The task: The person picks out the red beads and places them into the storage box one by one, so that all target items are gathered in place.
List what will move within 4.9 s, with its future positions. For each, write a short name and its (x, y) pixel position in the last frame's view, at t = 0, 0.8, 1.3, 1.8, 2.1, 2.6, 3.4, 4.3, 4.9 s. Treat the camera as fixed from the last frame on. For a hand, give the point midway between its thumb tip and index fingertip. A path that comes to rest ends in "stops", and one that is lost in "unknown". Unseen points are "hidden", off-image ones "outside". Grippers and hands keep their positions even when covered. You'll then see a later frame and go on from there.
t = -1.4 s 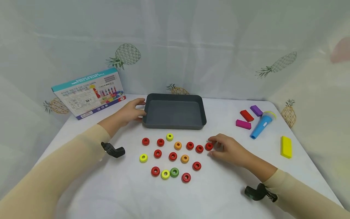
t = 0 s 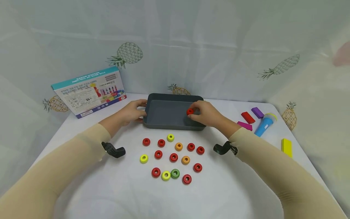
red bead: (201, 150) (201, 150) (201, 150) (201, 150) (201, 150) (201, 132) (180, 121) stops
right hand: (190, 114) (186, 111) (204, 130) (203, 150) (201, 153) (201, 134) (181, 119) (207, 135) (199, 170)

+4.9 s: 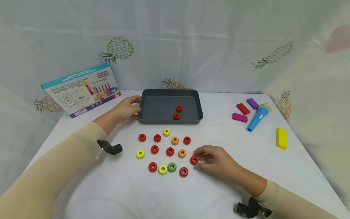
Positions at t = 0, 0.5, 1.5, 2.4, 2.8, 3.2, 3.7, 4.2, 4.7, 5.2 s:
red bead: (194, 160) (194, 161) (184, 110) (184, 114) stops
red bead: (184, 172) (184, 172) (184, 172) (184, 172) (184, 172) (184, 172) (183, 164) (175, 108) (172, 111) (172, 112)
right hand: (195, 163) (193, 165) (184, 110) (195, 114) (191, 155) (182, 180) (181, 167) (174, 108) (173, 105) (189, 124)

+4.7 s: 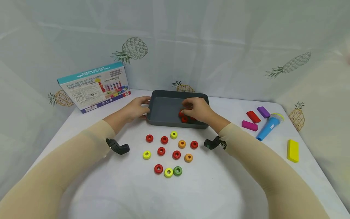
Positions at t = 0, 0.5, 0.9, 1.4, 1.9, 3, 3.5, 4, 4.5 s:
red bead: (194, 145) (194, 145) (194, 145) (194, 144) (193, 122) (172, 121) stops
red bead: (177, 155) (177, 155) (177, 155) (177, 155) (177, 155) (177, 155) (177, 155) (175, 156) (180, 133)
right hand: (183, 108) (199, 129) (198, 145) (194, 146) (192, 123) (177, 118) (177, 152) (175, 159) (179, 135)

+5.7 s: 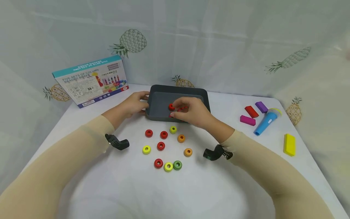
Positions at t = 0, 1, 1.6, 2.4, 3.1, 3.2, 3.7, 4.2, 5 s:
red bead: (159, 163) (159, 164) (168, 129) (180, 101) stops
red bead: (161, 146) (161, 146) (161, 146) (161, 146) (161, 146) (161, 146) (161, 146) (167, 123) (174, 112)
right hand: (172, 112) (154, 168) (166, 132) (179, 99) (165, 130) (161, 139) (158, 150) (165, 126) (175, 108)

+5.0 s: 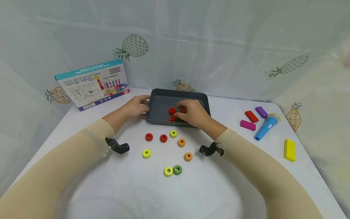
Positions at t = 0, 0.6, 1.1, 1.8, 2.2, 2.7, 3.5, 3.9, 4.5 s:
red bead: (164, 138) (164, 138) (163, 138) (178, 111) (195, 104) (196, 106) stops
red bead: (149, 137) (149, 137) (149, 137) (149, 137) (149, 137) (149, 137) (149, 137) (149, 137) (155, 121)
right hand: (176, 111) (161, 136) (161, 141) (177, 113) (195, 104) (189, 103) (148, 137) (146, 140) (154, 123)

